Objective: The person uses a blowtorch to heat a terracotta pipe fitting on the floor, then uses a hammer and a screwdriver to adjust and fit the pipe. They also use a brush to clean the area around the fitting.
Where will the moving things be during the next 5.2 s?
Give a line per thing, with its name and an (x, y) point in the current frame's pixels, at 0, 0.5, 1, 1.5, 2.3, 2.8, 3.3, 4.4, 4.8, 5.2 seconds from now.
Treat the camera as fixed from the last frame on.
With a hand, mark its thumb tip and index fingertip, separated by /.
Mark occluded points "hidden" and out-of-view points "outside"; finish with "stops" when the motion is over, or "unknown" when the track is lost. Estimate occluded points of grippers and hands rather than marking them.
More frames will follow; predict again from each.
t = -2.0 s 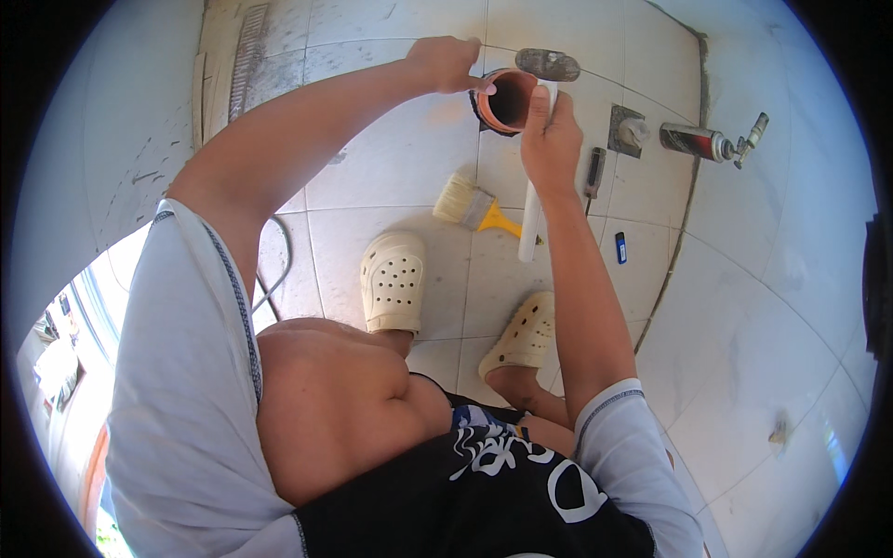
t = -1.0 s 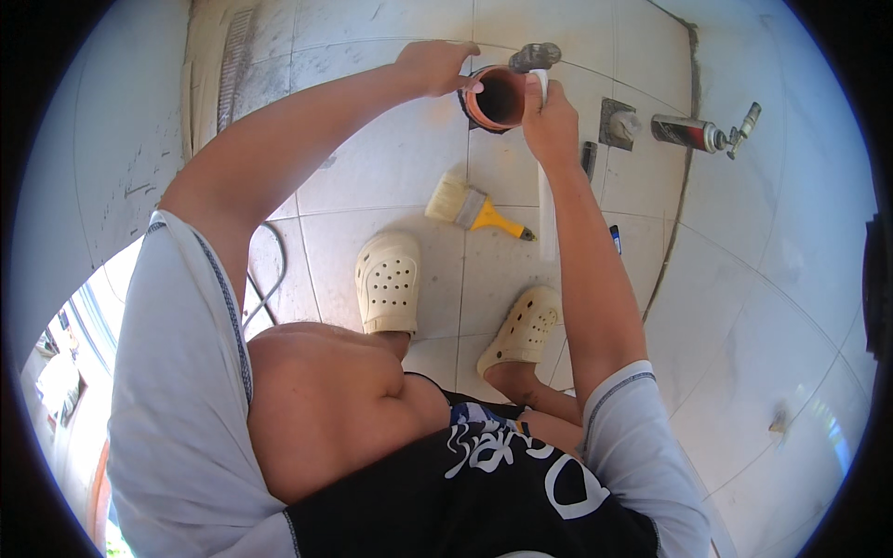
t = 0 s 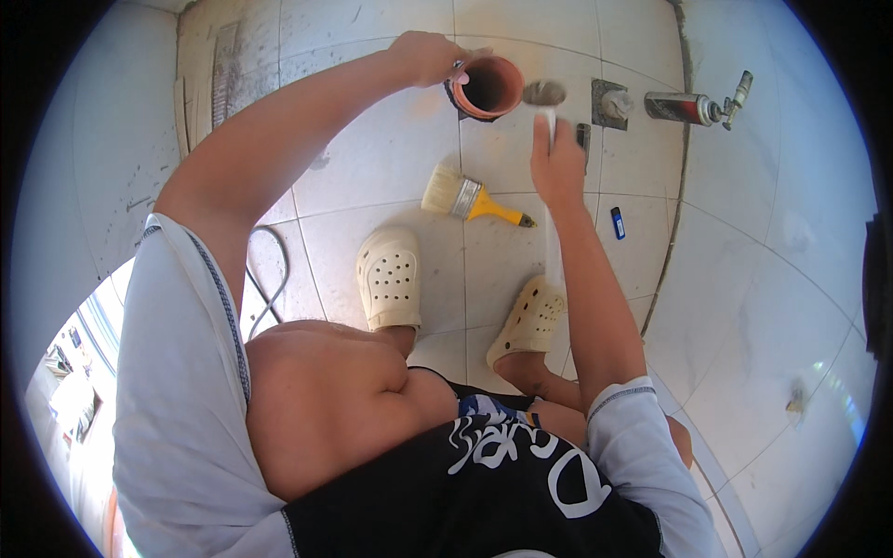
hammer with white handle: (548, 151) (560, 249) stops
black-handled screwdriver: (583, 144) (583, 144) (606, 158) (463, 142) (454, 129) (454, 132) (454, 132) (436, 128) stops
left hand: (465, 79)/(472, 65) (477, 62)/(465, 52) (438, 124)/(422, 142) (461, 133)/(464, 138) (454, 125)/(454, 122) (454, 132)/(448, 122) (454, 136)/(445, 120) (440, 127)/(440, 113) stops
right hand: (535, 124)/(545, 132) (574, 182)/(593, 181) (588, 163)/(611, 153) (455, 155)/(469, 143) (449, 127)/(452, 123) (444, 133)/(449, 129) (442, 136)/(448, 135) (429, 124)/(437, 122) stops

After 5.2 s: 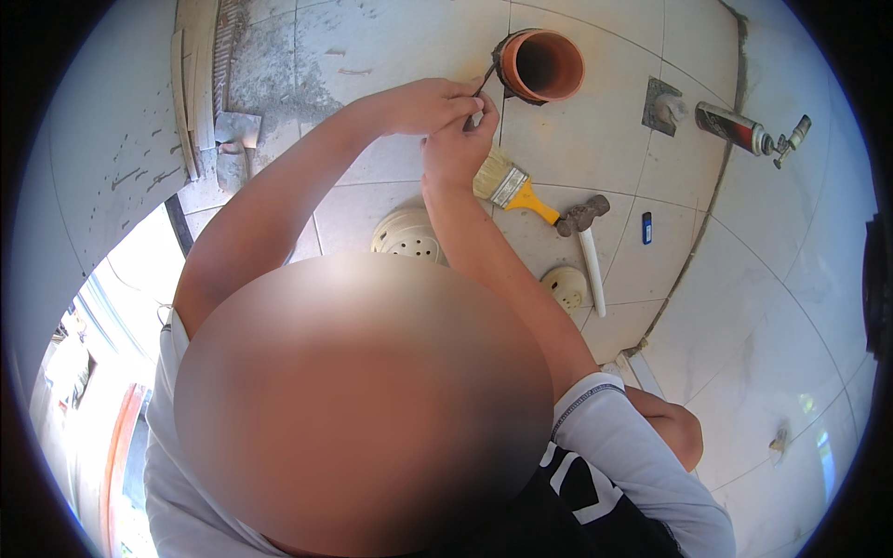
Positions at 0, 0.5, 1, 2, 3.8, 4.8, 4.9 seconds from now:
black-handled screwdriver: (476, 100) (478, 102) (562, 160) (568, 148) (663, 184) stops
left hand: (478, 106)/(480, 90) (482, 107)/(479, 88) (560, 185)/(528, 148) (545, 175)/(526, 161) (477, 96)/(469, 73) (459, 126)/(459, 118) (458, 100)/(456, 93)
right hand: (463, 96)/(474, 92) (460, 99)/(478, 91) (561, 176)/(562, 149) (560, 158)/(562, 134) (497, 31)/(532, 18) (578, 200)/(587, 204) (567, 201)/(574, 201)

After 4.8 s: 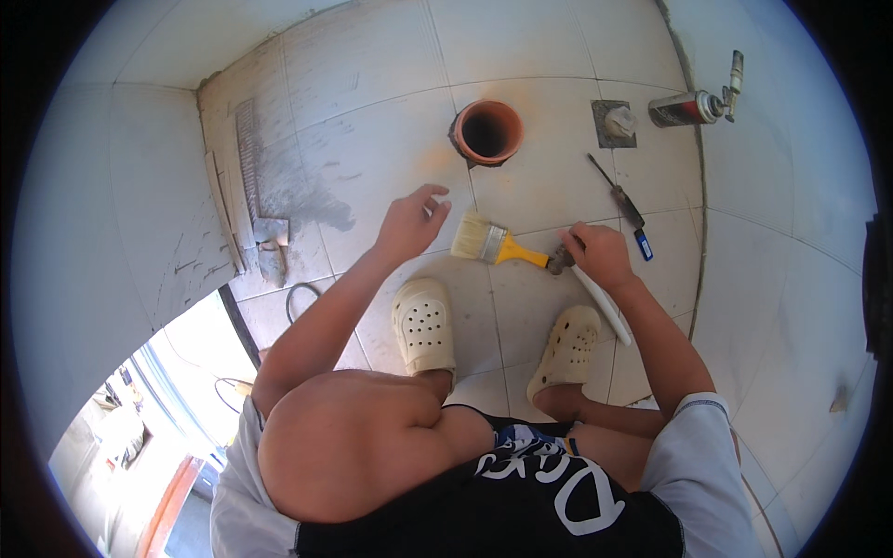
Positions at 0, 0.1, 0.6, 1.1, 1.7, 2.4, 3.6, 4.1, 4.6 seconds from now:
yellow-handled paintbrush: (495, 244) (495, 244) (495, 244) (495, 244) (495, 244) (495, 244) (494, 234) (500, 226) (546, 39)
left hand: (442, 203)/(442, 196) (436, 181)/(434, 176) (447, 132)/(449, 130) (302, 253)/(302, 257) (416, 451)/(433, 448) outside/(339, 554) (265, 525)/(201, 464) (307, 532)/(222, 472) (299, 483)/(217, 420)
right hand: (566, 238)/(576, 240) (555, 242)/(562, 241) (544, 253)/(548, 250) (558, 235)/(564, 231) unknown

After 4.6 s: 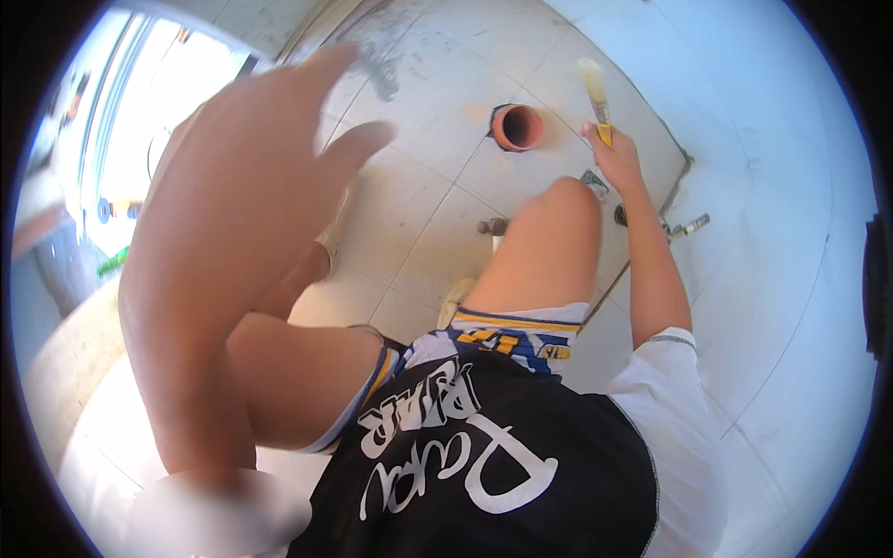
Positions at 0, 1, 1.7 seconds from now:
hammer with white handle: (495, 237) (530, 311) (542, 354)
black-handled screwdriver: (560, 219) (560, 219) (570, 272)
yellow-handled paintbrush: (600, 110) (529, 293) (543, 284)
left hand: (362, 125)/(344, 52) (387, 70)/(372, 28) (370, 90)/(356, 52)
right hand: (574, 139)/(583, 150) (511, 314)/(519, 318) (536, 293)/(547, 293)

